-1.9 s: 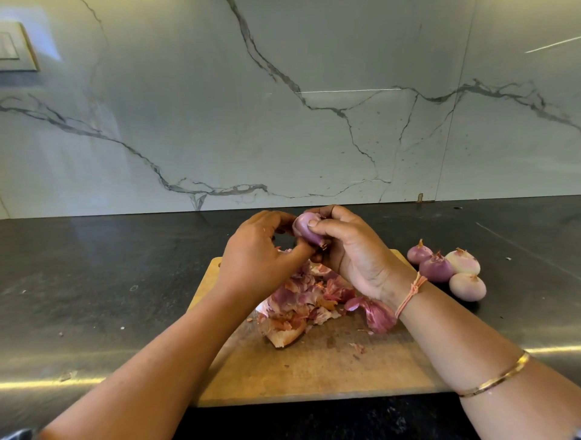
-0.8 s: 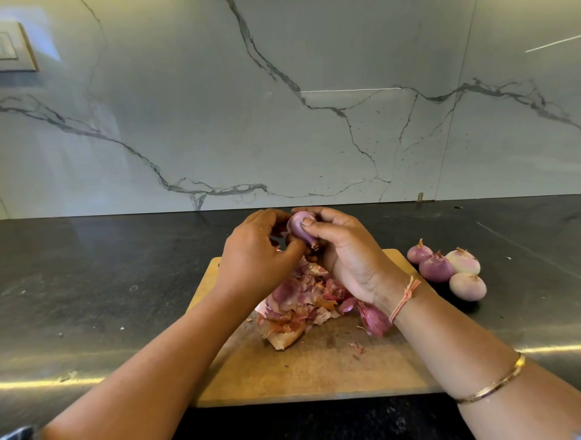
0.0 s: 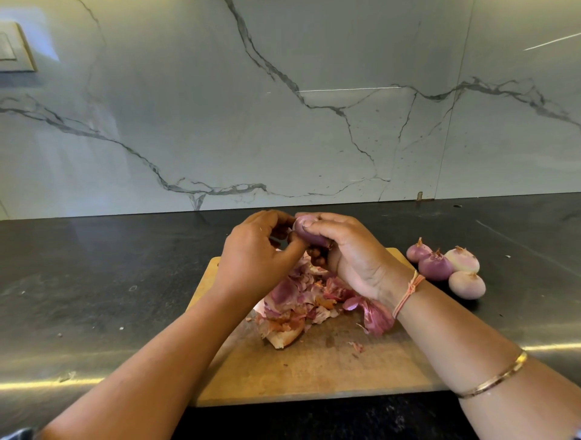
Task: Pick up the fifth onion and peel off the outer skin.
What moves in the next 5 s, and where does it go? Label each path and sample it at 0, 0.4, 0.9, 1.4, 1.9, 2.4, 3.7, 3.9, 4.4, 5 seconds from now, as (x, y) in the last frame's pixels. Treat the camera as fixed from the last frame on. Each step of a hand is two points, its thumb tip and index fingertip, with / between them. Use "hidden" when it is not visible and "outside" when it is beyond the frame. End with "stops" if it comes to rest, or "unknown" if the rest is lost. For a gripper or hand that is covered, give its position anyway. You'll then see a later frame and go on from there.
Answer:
left hand: (305, 230)/(300, 222) (290, 228)/(292, 225) (292, 232)/(297, 231) (295, 232)/(295, 231) (305, 230)/(301, 222) (304, 233)/(297, 224) (295, 231)/(296, 219) (293, 232)/(297, 218) (289, 234)/(297, 216) (276, 223)/(284, 214)
right hand: (300, 225)/(289, 224) (297, 227)/(284, 227) (314, 220)/(299, 223) (304, 236)/(292, 226) (319, 216)/(301, 208) (308, 220)/(296, 229) (303, 224)/(300, 219) (307, 220)/(300, 217) (316, 218)/(305, 220) (313, 222)/(302, 222)

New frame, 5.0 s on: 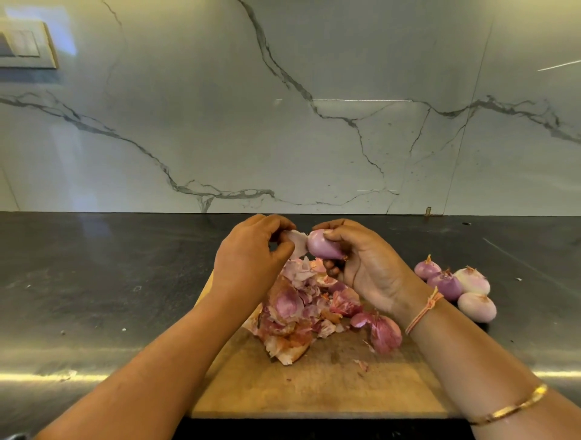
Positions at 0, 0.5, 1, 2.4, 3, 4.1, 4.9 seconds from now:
small purple onion: (325, 244) (335, 241) (321, 241) (323, 242) (317, 242) (334, 231) (492, 248)
left hand: (286, 232)/(294, 224) (287, 236)/(293, 228) (302, 239)/(304, 223) (316, 245)/(323, 221) (305, 231)/(309, 225) (274, 231)/(290, 229) (265, 236)/(277, 235)
right hand: (324, 234)/(312, 232) (333, 231)/(327, 229) (322, 243)/(312, 230) (306, 247)/(317, 199) (303, 248)/(304, 200) (325, 235)/(328, 208) (481, 245)/(478, 245)

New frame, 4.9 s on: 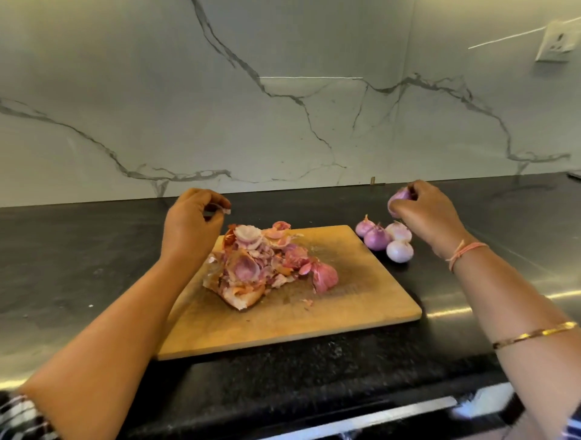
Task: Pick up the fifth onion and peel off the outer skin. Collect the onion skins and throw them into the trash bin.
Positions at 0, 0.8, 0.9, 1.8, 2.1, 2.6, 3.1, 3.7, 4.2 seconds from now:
small purple onion: (400, 201) (416, 227) (417, 227) (424, 222) stops
left hand: (218, 209)/(228, 206) (217, 208)/(223, 198) (216, 207)/(221, 197) (206, 204)/(213, 196) (209, 204)/(216, 197) (218, 197)/(222, 210) (224, 221)/(228, 210) (231, 200)/(229, 215) (230, 200)/(254, 217)
right hand: (397, 201)/(396, 201) (409, 237)/(413, 231) (409, 228)/(416, 217) (263, 217)/(270, 238) (277, 199)/(278, 221) (279, 204)/(277, 215) (260, 214)/(255, 236) (249, 202)/(253, 221) (236, 197)/(226, 222)

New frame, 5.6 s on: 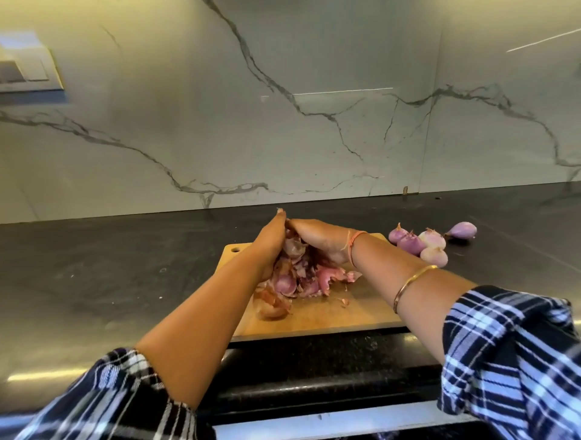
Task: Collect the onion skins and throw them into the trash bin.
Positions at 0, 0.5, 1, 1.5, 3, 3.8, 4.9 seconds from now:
large pile of onion skins: (298, 269) (296, 262) (292, 270) (289, 276) (399, 261) outside outside
left hand: (284, 210)/(303, 236) (283, 182)/(310, 210) (265, 199)/(290, 213) (280, 219)/(299, 246) (371, 209)/(386, 226) outside outside
right hand: (278, 221)/(271, 248) (279, 190)/(270, 217) (283, 210)/(282, 218) (289, 233)/(291, 249) (396, 220)/(389, 220) outside outside

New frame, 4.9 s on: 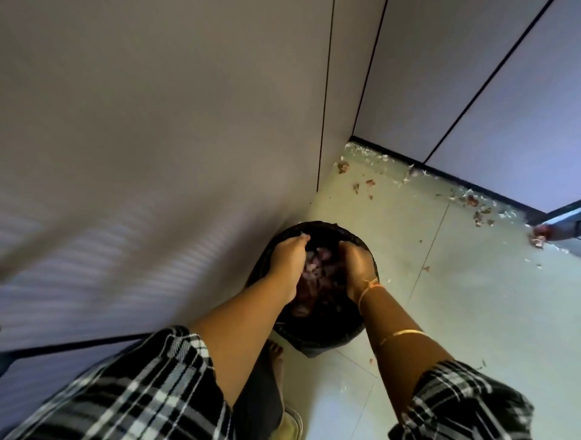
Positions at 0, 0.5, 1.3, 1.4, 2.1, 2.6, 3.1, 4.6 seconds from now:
left hand: (307, 236)/(311, 237) (261, 243)/(270, 226) unknown
right hand: (338, 246)/(329, 246) (307, 234)/(298, 220) unknown

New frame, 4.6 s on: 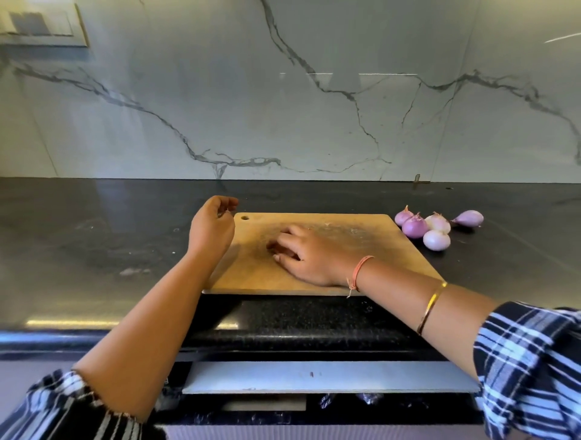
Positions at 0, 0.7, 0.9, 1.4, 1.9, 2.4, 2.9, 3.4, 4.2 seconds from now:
small clump of reddish onion skins: (280, 250) (309, 205) (279, 213) (271, 214) (239, 229) (234, 243) (245, 276) (244, 284) (232, 289)
small pale onion skin scraps: (316, 268) (316, 268) (316, 268) (316, 268) (316, 268) (316, 268) (316, 268) (316, 268) (311, 278)
left hand: (224, 212)/(236, 200) (280, 203)/(292, 201) (274, 205)/(292, 199) (262, 209)/(277, 198) (229, 222)/(240, 207) (224, 234)/(234, 221) (235, 256)/(249, 243) (233, 261)/(246, 250) (219, 258)/(230, 257)
right hand: (273, 255)/(271, 244) (314, 207)/(304, 205) (285, 204)/(270, 204) (287, 183)/(284, 178) (299, 249)/(296, 253) (284, 262)/(278, 268) (332, 249)/(322, 261) (326, 267)/(307, 270) (322, 286)/(303, 286)

